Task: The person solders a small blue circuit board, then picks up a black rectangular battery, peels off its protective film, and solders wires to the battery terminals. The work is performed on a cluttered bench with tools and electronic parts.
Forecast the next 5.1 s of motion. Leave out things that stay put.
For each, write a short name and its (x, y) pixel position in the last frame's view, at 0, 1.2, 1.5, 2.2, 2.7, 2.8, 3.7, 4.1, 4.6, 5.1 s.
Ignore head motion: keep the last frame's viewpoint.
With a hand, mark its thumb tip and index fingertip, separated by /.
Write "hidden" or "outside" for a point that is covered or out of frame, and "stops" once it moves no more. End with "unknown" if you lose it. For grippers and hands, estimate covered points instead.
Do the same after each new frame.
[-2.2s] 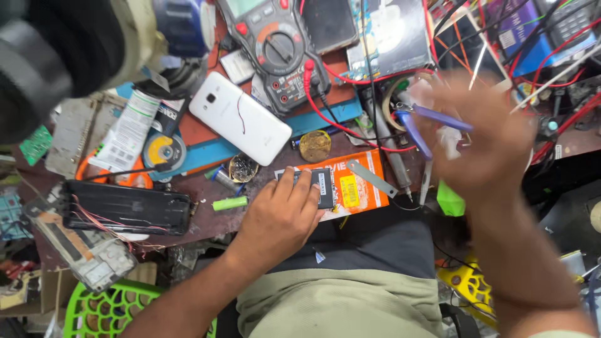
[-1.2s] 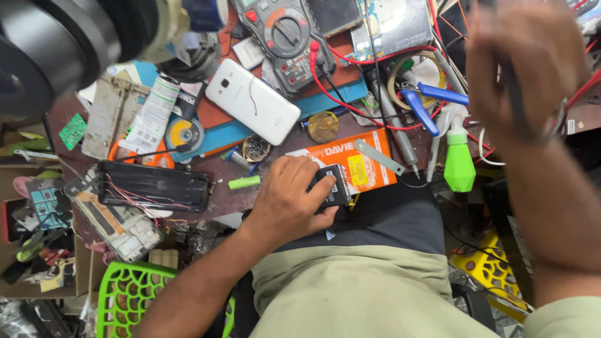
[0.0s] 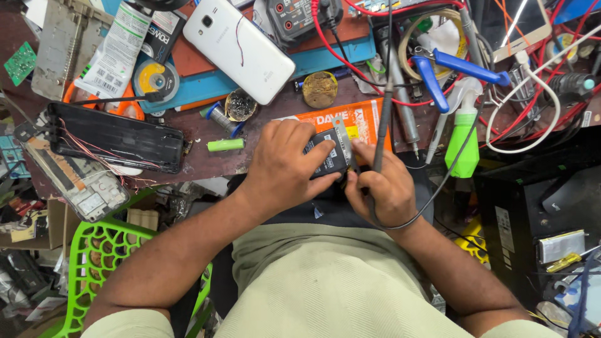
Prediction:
black rectangular phone battery: (323, 156) (325, 147) stops
black-handled soldering iron: (380, 146) (495, 176) (491, 171) (480, 158) (398, 150) (404, 150) (385, 145) (412, 142) (440, 142) (425, 166)
blue spool of solder wire: (224, 119) (224, 119) (226, 119) (235, 119) (327, 165) (330, 165) (329, 176) (327, 163) (308, 173) (296, 164)
left hand: (333, 179)/(330, 144) (341, 164)/(330, 141) (272, 129)/(274, 121) (249, 143)/(220, 106) (330, 184)/(306, 162) (330, 187)/(307, 160) (333, 183)/(315, 174) (342, 186)/(315, 147) (319, 190)/(324, 161) (314, 152)/(314, 146)
right hand: (350, 172)/(364, 179) (463, 210)/(485, 164) unknown

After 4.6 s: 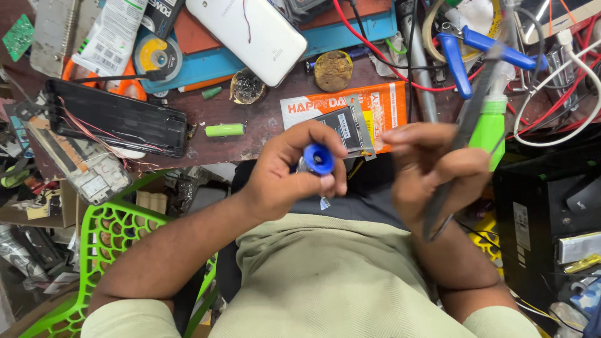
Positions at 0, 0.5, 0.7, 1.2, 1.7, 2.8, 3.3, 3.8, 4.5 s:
black-handled soldering iron: (465, 131) (444, 158) (428, 184) (450, 185) (428, 192) (412, 197) stops
blue spool of solder wire: (316, 161) (304, 151) (315, 160) (328, 159) (338, 154) (344, 151) stops
left hand: (328, 180)/(335, 149) (324, 139)/(324, 132) (333, 145)/(342, 135) (347, 141)/(364, 123) (352, 142)/(360, 122) (354, 140)/(365, 118) (353, 138)/(362, 117) (354, 138)/(363, 118) (356, 138)/(366, 122)
right hand: (406, 140)/(449, 155) (433, 157)/(446, 142) (409, 170)/(422, 157) (441, 175)/(434, 167) (403, 175)/(415, 166) (390, 182)/(401, 173) stops

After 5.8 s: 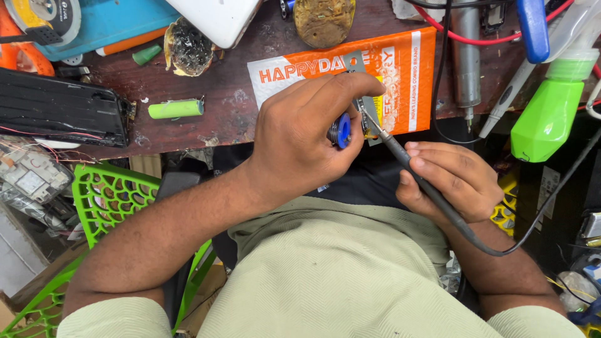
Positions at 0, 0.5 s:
blue spool of solder wire: (339, 131) (313, 137)
left hand: (357, 114)/(369, 92) (348, 116)/(357, 98)

